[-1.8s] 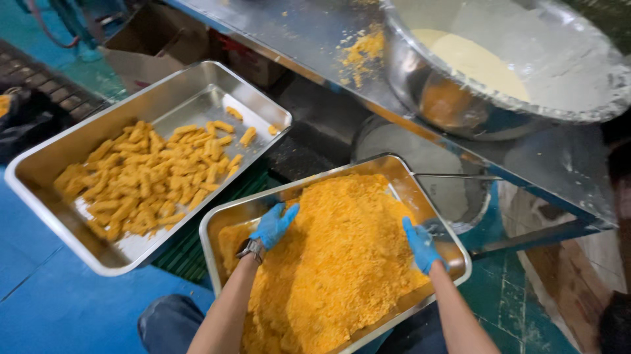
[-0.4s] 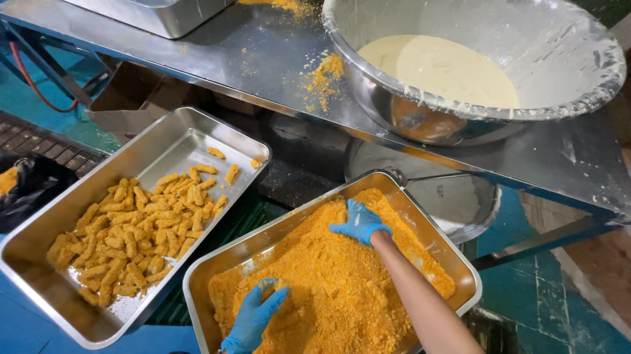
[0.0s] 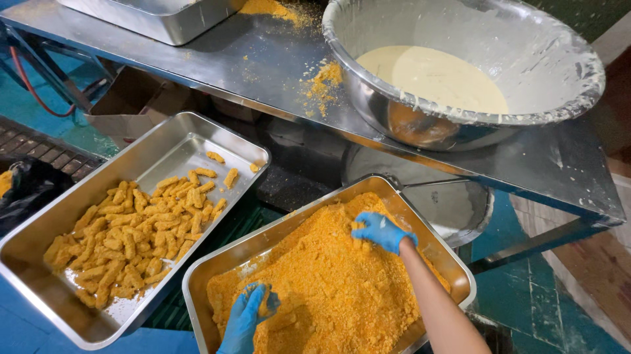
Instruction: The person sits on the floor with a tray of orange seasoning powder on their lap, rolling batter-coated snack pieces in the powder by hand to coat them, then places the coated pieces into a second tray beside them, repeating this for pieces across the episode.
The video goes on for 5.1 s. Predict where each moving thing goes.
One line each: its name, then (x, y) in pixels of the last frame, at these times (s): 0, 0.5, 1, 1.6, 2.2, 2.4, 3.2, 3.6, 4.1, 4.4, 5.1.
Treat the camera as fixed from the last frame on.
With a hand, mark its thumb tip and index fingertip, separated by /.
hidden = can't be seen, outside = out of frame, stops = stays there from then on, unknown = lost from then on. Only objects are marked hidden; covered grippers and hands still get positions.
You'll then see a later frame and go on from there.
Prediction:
handful of crumb-coated snack sticks: (264, 301) (277, 320) (264, 325) (317, 285) (256, 290) (244, 296) hidden hidden hidden hidden hidden
handful of crumb-coated snack sticks: (359, 230) (362, 232) (365, 234) (392, 273) (391, 289) (393, 291) hidden hidden hidden hidden hidden
left hand: (262, 290)/(268, 290) (282, 337)/(276, 310) (262, 315)/(278, 307) (317, 295)/(325, 276) (261, 283)/(269, 276) (244, 288)/(256, 283) (107, 216)/(112, 210) (247, 256)/(249, 242) (359, 239)/(343, 218) (345, 253)/(343, 239) (289, 266)/(298, 263)
right hand: (352, 234)/(354, 223) (330, 222)/(342, 200) (364, 212)/(346, 219) (381, 283)/(383, 270) (388, 297)/(388, 280) (388, 303)/(389, 281) (226, 200)/(224, 192) (382, 237)/(383, 217) (395, 291)/(397, 279) (377, 219)/(382, 222) (371, 241)/(357, 239)

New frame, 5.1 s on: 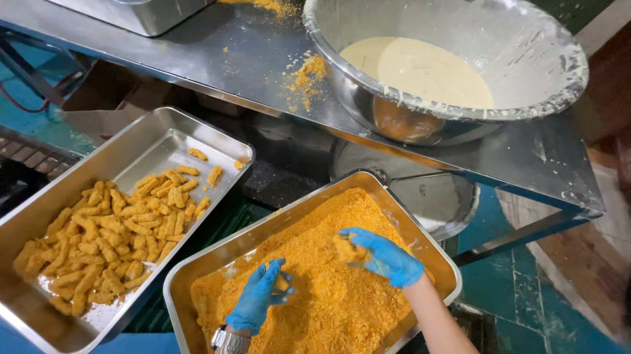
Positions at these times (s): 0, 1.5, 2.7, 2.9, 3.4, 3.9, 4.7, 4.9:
handful of crumb-coated snack sticks: (281, 283) (296, 288) (268, 319) (257, 309) (254, 323) (236, 292) (284, 280) (251, 295)
left hand: (276, 264)/(285, 261) (302, 287)/(303, 283) (269, 301)/(274, 295) (262, 305)/(266, 301) (247, 301)/(260, 303) (251, 285)/(249, 288) (292, 286)/(282, 278) (253, 275)/(264, 276)
right hand: (358, 238)/(344, 235) (342, 286)/(336, 290) (358, 309)/(367, 284) (339, 303)/(362, 276) (324, 302)/(319, 283) (302, 317)/(307, 288) (402, 266)/(411, 258) (403, 281)/(414, 272)

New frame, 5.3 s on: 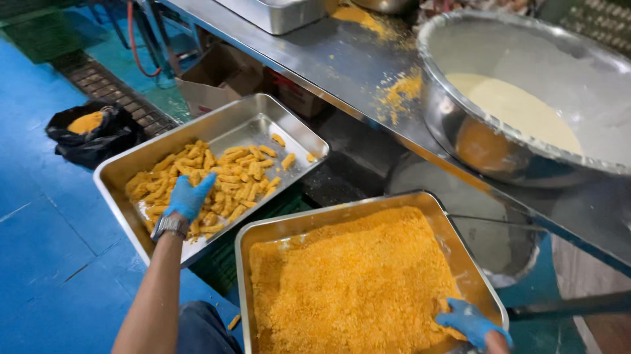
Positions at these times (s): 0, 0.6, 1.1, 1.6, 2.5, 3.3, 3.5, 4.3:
handful of crumb-coated snack sticks: (444, 308) (314, 235) hidden hidden hidden hidden hidden hidden
left hand: (219, 175)/(198, 178) (255, 293)/(255, 281) (320, 265)/(301, 246) (367, 242)/(363, 243) (348, 259)/(339, 244) (323, 255)/(317, 257) (337, 252)/(336, 255) (342, 275)/(342, 253)
right hand: (434, 316)/(444, 312) (320, 214)/(310, 212) (393, 227)/(396, 224) (398, 253)/(375, 251) (405, 284)/(398, 265) (403, 281)/(387, 280) (398, 271)/(382, 272) (424, 298)/(415, 285)

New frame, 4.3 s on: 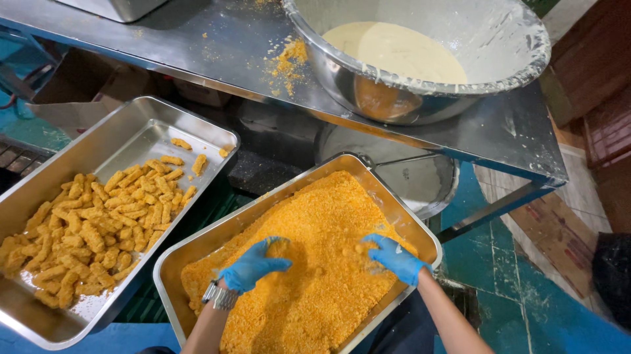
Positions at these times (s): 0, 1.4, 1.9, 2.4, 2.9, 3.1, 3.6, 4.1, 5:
handful of crumb-coated snack sticks: hidden (361, 233) (337, 257) (329, 263) (342, 268) (343, 268) (343, 255) (345, 272) (319, 262)
left hand: (286, 261)/(283, 239) (282, 265)/(285, 252) (325, 264)/(327, 260) (297, 264)/(301, 268) (301, 292)/(300, 276) (309, 271)/(306, 262) (290, 265)/(287, 255) (296, 261)/(302, 251) (270, 283)/(266, 268)
right hand: (368, 253)/(359, 244) (361, 237)/(360, 229) (339, 244)/(329, 252) (324, 256)/(318, 253) (342, 281)/(338, 273) (340, 265)/(331, 257) (339, 256)/(339, 252) (351, 248)/(335, 254) (331, 240)/(313, 240)

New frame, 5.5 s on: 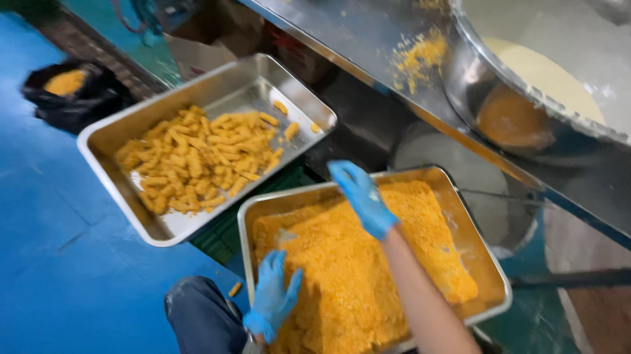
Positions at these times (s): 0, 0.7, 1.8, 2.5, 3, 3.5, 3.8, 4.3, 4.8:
handful of crumb-coated snack sticks: hidden hidden hidden hidden hidden hidden hidden (385, 265) (370, 284)
left hand: (298, 272)/(281, 254) (335, 265)/(314, 261) (353, 221)/(365, 227) (322, 268)/(301, 251) (298, 249)/(283, 243) (325, 263)/(315, 253) (338, 253)/(335, 247) (331, 245)/(325, 245) (344, 264)/(335, 259)
right hand: (340, 175)/(333, 171) (393, 267)/(372, 263) (358, 253)/(368, 228) (411, 269)/(411, 276) (381, 286)/(374, 290) (358, 275)/(350, 276) (367, 270)/(353, 264) (384, 273)/(383, 245) (361, 287)/(372, 279)

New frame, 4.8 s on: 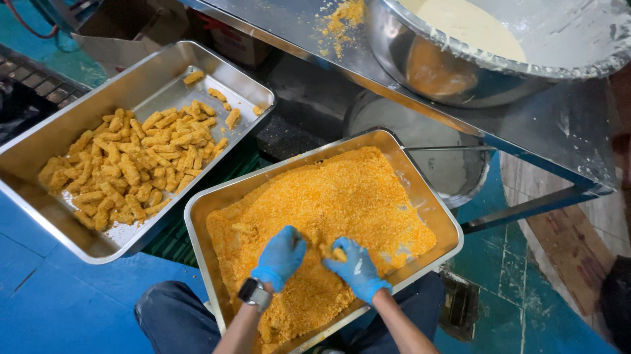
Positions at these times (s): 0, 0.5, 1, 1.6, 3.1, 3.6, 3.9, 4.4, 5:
handful of crumb-coated snack sticks: (335, 254) (333, 249) (333, 240) (340, 217) (370, 265) (368, 260) (349, 273) (338, 226) (228, 126)
left hand: (306, 240)/(298, 237) (330, 260)/(323, 248) (312, 248)/(314, 243) (297, 212)/(288, 193) (325, 272)/(329, 265) (245, 208)/(259, 207) (155, 143)/(144, 142) (259, 235)/(261, 223) (255, 252)/(247, 241)
right hand: (327, 259)/(337, 249) (334, 251)/(330, 249) (330, 246)/(326, 240) (333, 223)/(341, 205) (373, 282)/(367, 260) (356, 273)/(356, 273) (340, 285)/(355, 260) (333, 214)/(320, 215) (231, 225)/(219, 210)

